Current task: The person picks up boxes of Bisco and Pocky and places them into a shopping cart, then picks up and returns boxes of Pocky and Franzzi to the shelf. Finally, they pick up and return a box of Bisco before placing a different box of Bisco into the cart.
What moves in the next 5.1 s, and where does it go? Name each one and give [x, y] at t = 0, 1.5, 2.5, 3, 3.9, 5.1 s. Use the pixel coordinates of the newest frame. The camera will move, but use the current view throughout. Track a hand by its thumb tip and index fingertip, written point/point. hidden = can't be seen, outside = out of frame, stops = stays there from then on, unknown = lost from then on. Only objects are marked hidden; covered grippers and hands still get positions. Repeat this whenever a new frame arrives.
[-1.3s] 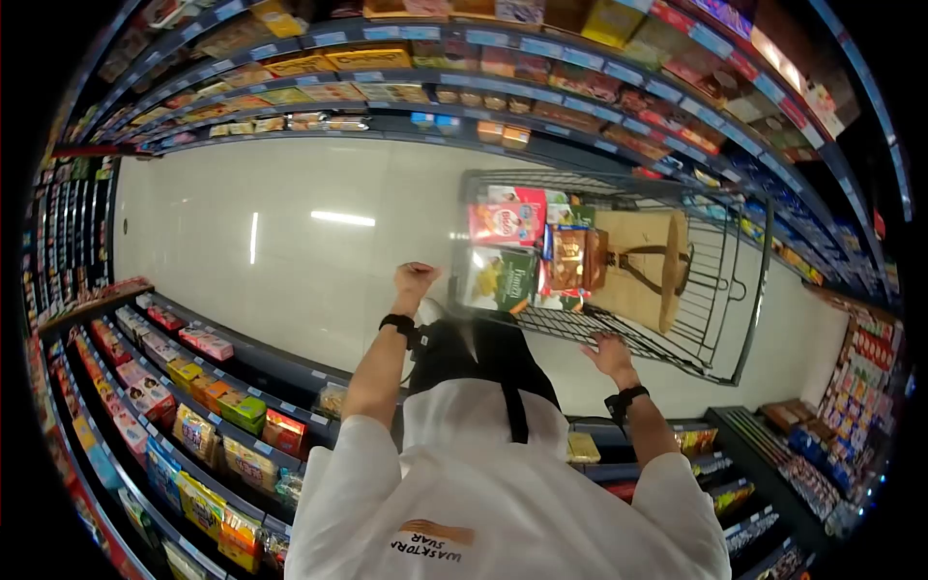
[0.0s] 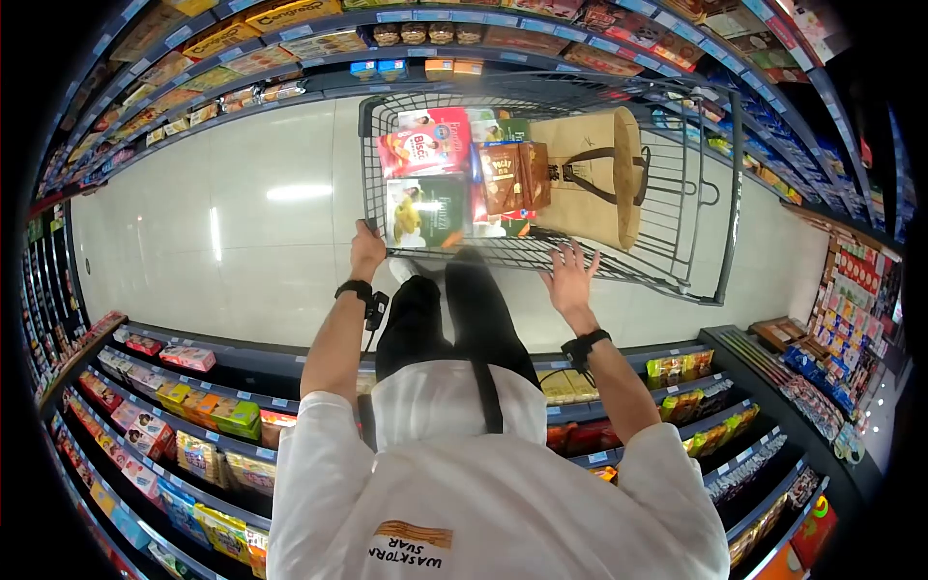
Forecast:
metal wire shopping cart: [548, 186] [416, 162] [297, 187] [242, 197] [230, 196] [245, 181]
green Franzzi matcha box: [426, 212] [426, 212] [426, 212] [426, 212] [426, 212] [215, 239]
left hand: [378, 230]/[366, 227] [324, 263]/[324, 264] [190, 280]/[182, 277] [180, 272]/[185, 265] [158, 223]/[165, 217] [202, 237]/[207, 221]
right hand: [543, 275]/[553, 254] [590, 251]/[649, 232] [455, 236]/[513, 213] [273, 288]/[292, 274] [192, 267]/[202, 270] [193, 255]/[210, 266]

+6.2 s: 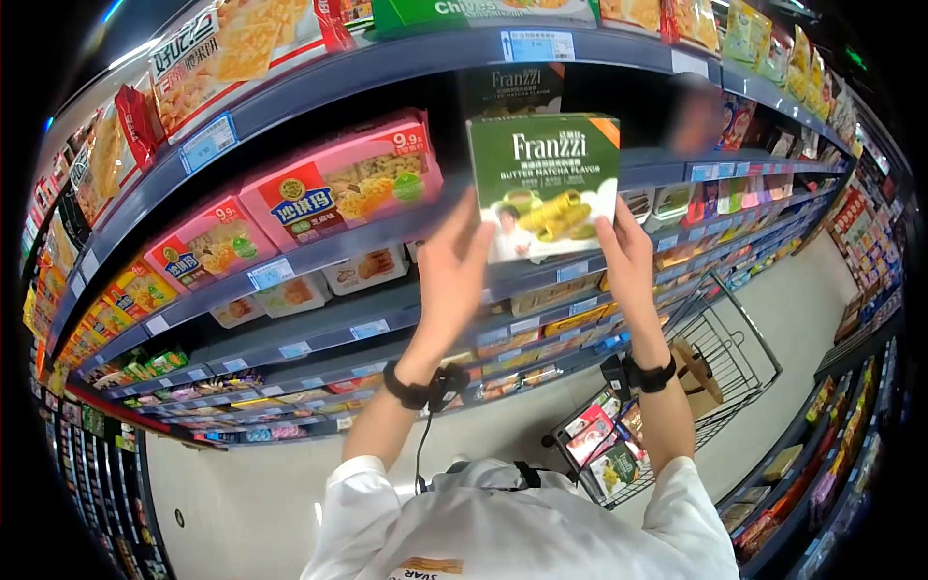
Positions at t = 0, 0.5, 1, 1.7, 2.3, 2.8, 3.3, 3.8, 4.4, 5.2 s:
green Franzzi matcha box: [545, 186] [548, 119] [528, 120] [527, 117] [526, 114] [517, 122] stops
green Franzzi matcha box: [616, 468] [616, 468] [616, 468] [616, 468] [616, 468] [616, 468] [616, 468] [616, 468] [629, 461] [693, 345]
left hand: [490, 229]/[473, 193] [503, 169]/[482, 119] [490, 165]/[478, 129] [485, 158]/[470, 139] [484, 156]/[471, 131] [542, 198]/[544, 185] [635, 410]/[636, 409] [616, 455]/[614, 451] [629, 460]/[621, 450] [676, 350]/[672, 327]
right hand: [600, 220]/[605, 189] [594, 153]/[598, 131] [573, 147]/[584, 126] [563, 145]/[574, 127] [564, 146]/[575, 130] [625, 204]/[635, 185] [668, 459]/[676, 451] [622, 472]/[624, 474] [630, 467]/[629, 474] [700, 370]/[710, 365]

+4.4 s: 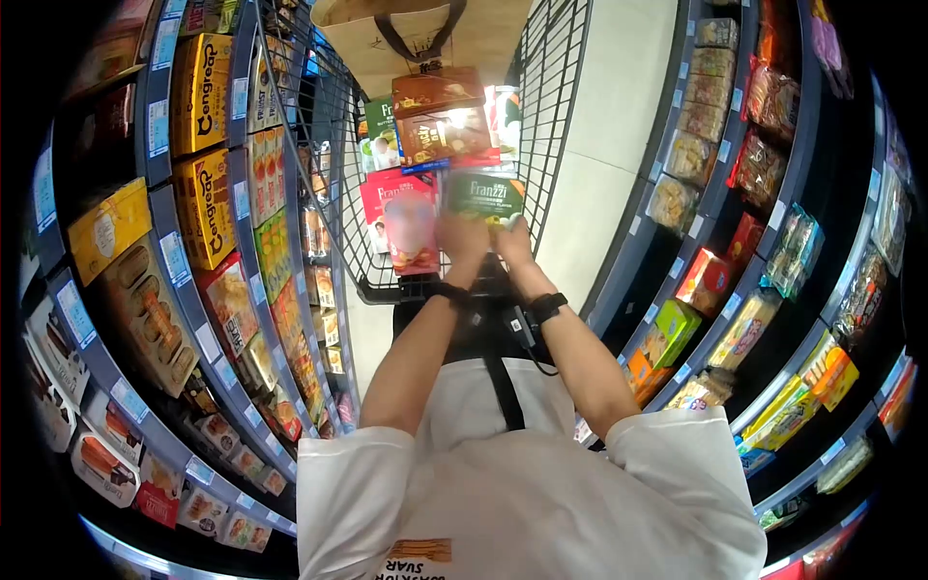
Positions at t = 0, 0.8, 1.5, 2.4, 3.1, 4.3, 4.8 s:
metal wire shopping cart: [438, 109] [438, 109] [438, 109] [438, 109] [438, 109] [438, 109] [436, 77]
green Franzzi matcha box: [483, 206] [170, 291] hidden hidden hidden hidden hidden
left hand: [477, 214]/[454, 207] [192, 384]/[143, 360] unknown
right hand: [490, 222]/[503, 217] [252, 285]/[260, 181] unknown

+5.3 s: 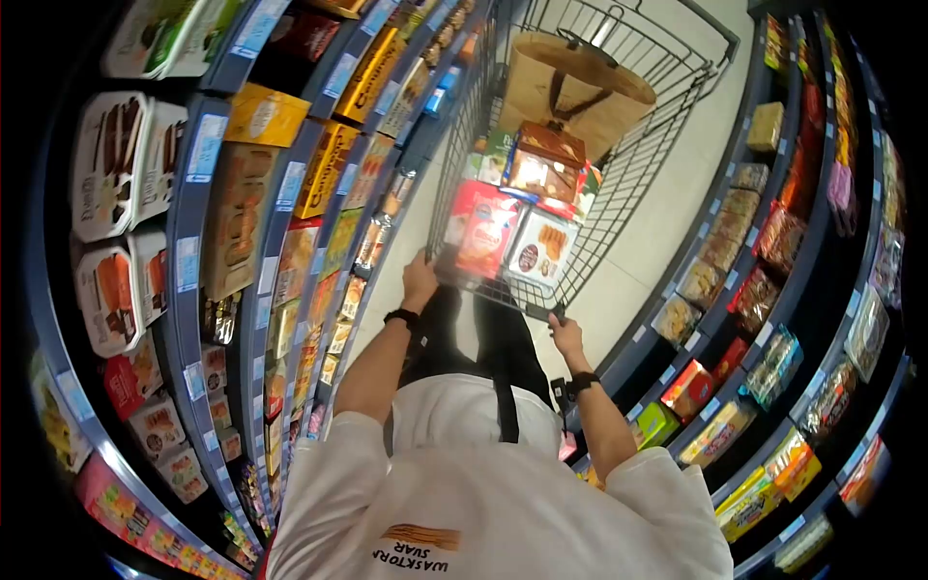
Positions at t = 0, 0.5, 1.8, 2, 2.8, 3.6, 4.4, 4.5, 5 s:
metal wire shopping cart: [558, 152] [576, 133] [624, 63] [626, 61] [638, 39] stops
pink Bisco box: [486, 235] [486, 235] [486, 235] [486, 235] [540, 167] outside hidden hidden hidden
left hand: [433, 260]/[430, 250] [451, 216]/[443, 204] [501, 158]/[494, 146] [509, 150]/[506, 146] [547, 145]/[531, 127] outside unknown
right hand: [549, 315]/[552, 324] [561, 284]/[564, 296] [598, 228]/[602, 237] [610, 233]/[610, 248] [562, 154]/[567, 154] outside unknown

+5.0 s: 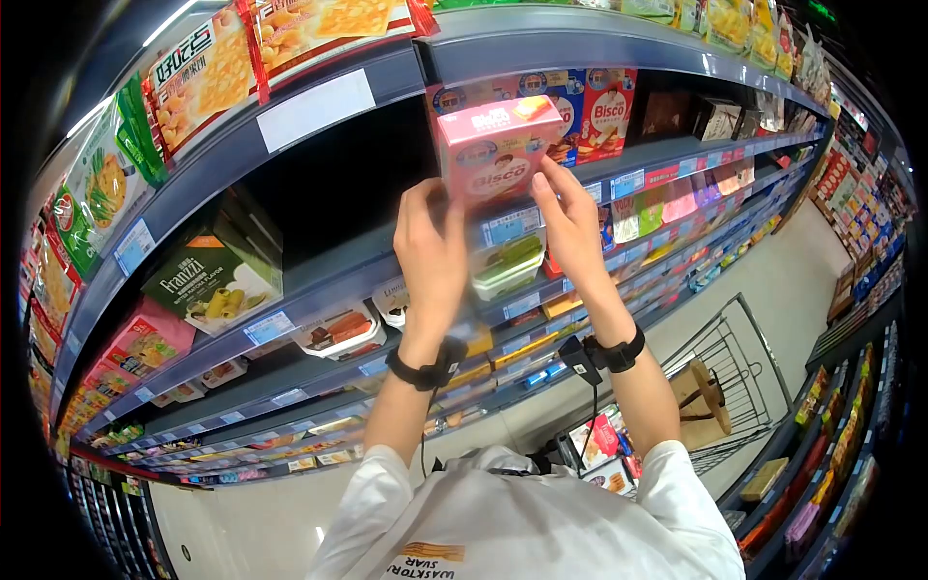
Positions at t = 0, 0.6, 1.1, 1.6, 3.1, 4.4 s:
left hand: [459, 197]/[438, 185] [456, 184]/[430, 166] [463, 182]/[432, 147] [465, 185]/[432, 149] [488, 184]/[442, 134] [567, 298]/[574, 287]
right hand: [536, 180]/[538, 157] [522, 185]/[531, 153] [516, 190]/[530, 149] [517, 197]/[535, 152] [527, 208]/[544, 167] [606, 334]/[626, 309]

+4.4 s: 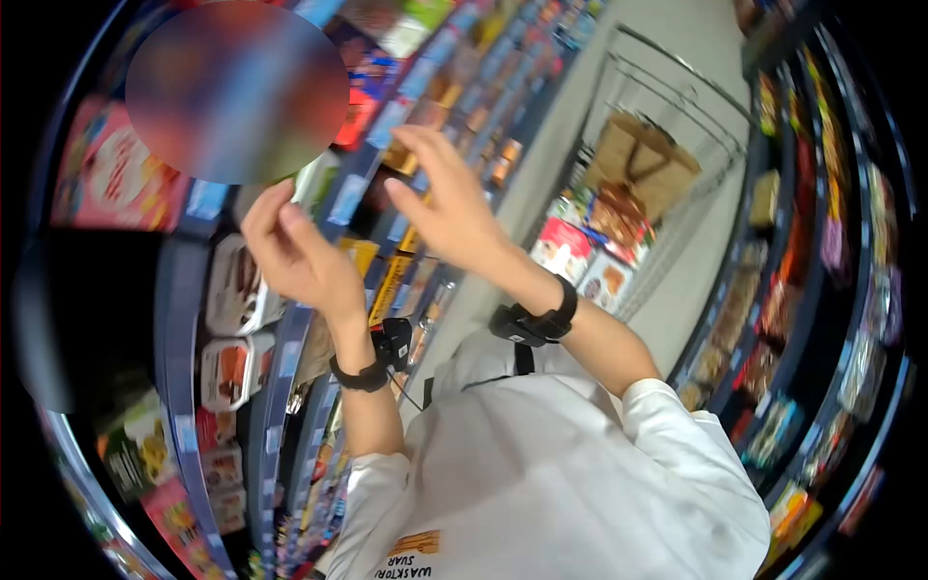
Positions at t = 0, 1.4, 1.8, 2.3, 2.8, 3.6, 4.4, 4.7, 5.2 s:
red Franzzi vanilla box: [563, 249] [585, 238] [638, 148] [553, 122] [460, 142] [323, 177] [148, 401] [112, 360] [62, 282]
left hand: [284, 206]/[284, 185] [579, 248]/[562, 233] [614, 190]/[588, 159] [498, 143]/[463, 122] [417, 200]/[381, 181] [308, 277]/[258, 268] [187, 451]/[168, 410] [195, 482]/[152, 387] [157, 477]/[128, 358]
right hand: [394, 186]/[401, 133] [597, 251]/[602, 251] [667, 161]/[672, 154] [670, 107]/[616, 98] [567, 95]/[528, 111] [403, 89]/[382, 89] [153, 371]/[123, 284] unknown

